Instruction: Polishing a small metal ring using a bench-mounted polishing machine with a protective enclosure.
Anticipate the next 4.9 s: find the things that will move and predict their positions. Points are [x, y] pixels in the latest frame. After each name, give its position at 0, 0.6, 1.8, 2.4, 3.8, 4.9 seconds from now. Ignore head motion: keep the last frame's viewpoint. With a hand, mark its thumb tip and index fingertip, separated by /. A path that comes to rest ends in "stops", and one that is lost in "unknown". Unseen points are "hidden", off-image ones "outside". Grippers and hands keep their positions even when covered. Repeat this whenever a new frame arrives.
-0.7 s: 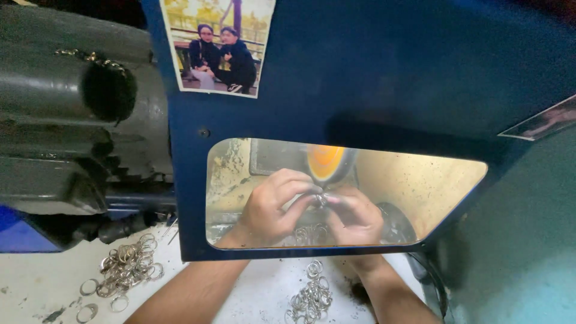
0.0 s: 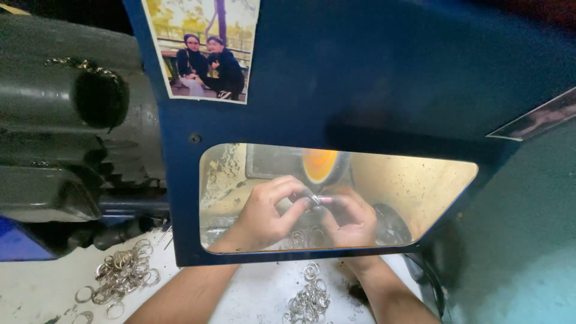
small silver ring: [316, 202] [314, 188] [313, 221] [306, 273] hidden hidden
small silver ring: hidden hidden hidden hidden [320, 203] [310, 187]
left hand: [312, 199]/[311, 201] [308, 185]/[312, 188] [293, 181]/[294, 187] [293, 182]/[294, 186] [315, 216]/[313, 198] [305, 191]/[307, 187]
right hand: [315, 206]/[317, 199] [317, 190]/[315, 188] [313, 223]/[310, 217] [315, 283]/[306, 270] [323, 205]/[324, 198] [314, 192]/[308, 189]

